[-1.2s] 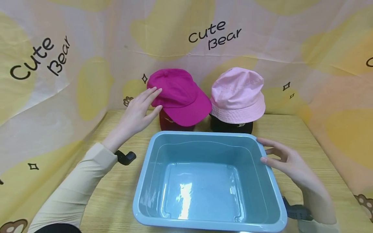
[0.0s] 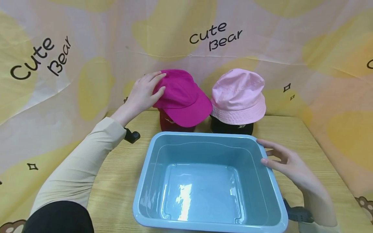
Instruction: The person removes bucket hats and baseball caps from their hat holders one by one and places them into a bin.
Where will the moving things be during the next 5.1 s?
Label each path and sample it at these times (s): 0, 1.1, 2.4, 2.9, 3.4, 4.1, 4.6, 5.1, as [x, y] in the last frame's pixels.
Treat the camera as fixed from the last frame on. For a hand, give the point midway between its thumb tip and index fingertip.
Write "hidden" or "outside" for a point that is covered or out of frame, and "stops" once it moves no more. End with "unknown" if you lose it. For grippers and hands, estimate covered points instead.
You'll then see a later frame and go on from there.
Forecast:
left hand: [163, 81] [166, 72] [166, 73] [165, 71] [164, 69] [168, 63] [173, 61] [177, 60]

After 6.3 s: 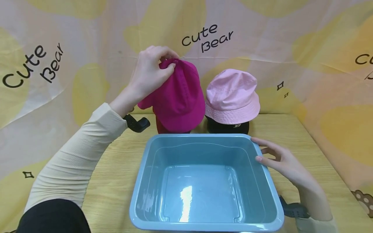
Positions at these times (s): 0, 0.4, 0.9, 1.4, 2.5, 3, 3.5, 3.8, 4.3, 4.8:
magenta baseball cap: [176, 95] [180, 95] [185, 95] [189, 99] [207, 130] [208, 136] [214, 149] [216, 158] [221, 162] [216, 162]
left hand: [173, 60] [178, 59] [184, 58] [186, 58] [203, 94] [203, 105] [211, 121] [215, 133] [218, 142] [209, 151]

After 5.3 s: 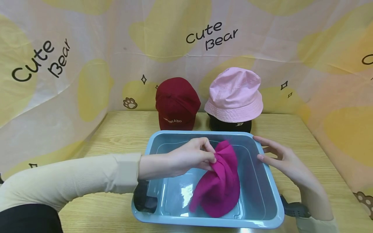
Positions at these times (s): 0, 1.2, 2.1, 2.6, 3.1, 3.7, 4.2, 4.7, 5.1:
magenta baseball cap: [218, 183] [204, 186] stops
left hand: [213, 158] [191, 166] [189, 167] [193, 162] [197, 153] [196, 138] [185, 120] [180, 108] [175, 100]

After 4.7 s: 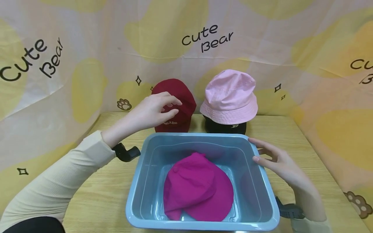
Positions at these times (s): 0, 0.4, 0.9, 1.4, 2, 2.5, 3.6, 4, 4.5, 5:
left hand: [177, 110] [171, 102] [168, 98] [167, 96] [166, 95] [165, 95] [166, 95] [165, 94] [166, 90] [166, 82]

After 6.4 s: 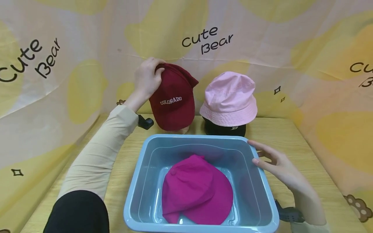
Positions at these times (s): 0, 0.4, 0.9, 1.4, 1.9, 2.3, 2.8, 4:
dark red Colorado baseball cap: [173, 97] [172, 95] [171, 94] [175, 94] [179, 94] [183, 95] [189, 97] [193, 136]
left hand: [162, 64] [158, 62] [162, 64] [168, 63] [172, 61] [174, 60] [184, 64] [203, 96]

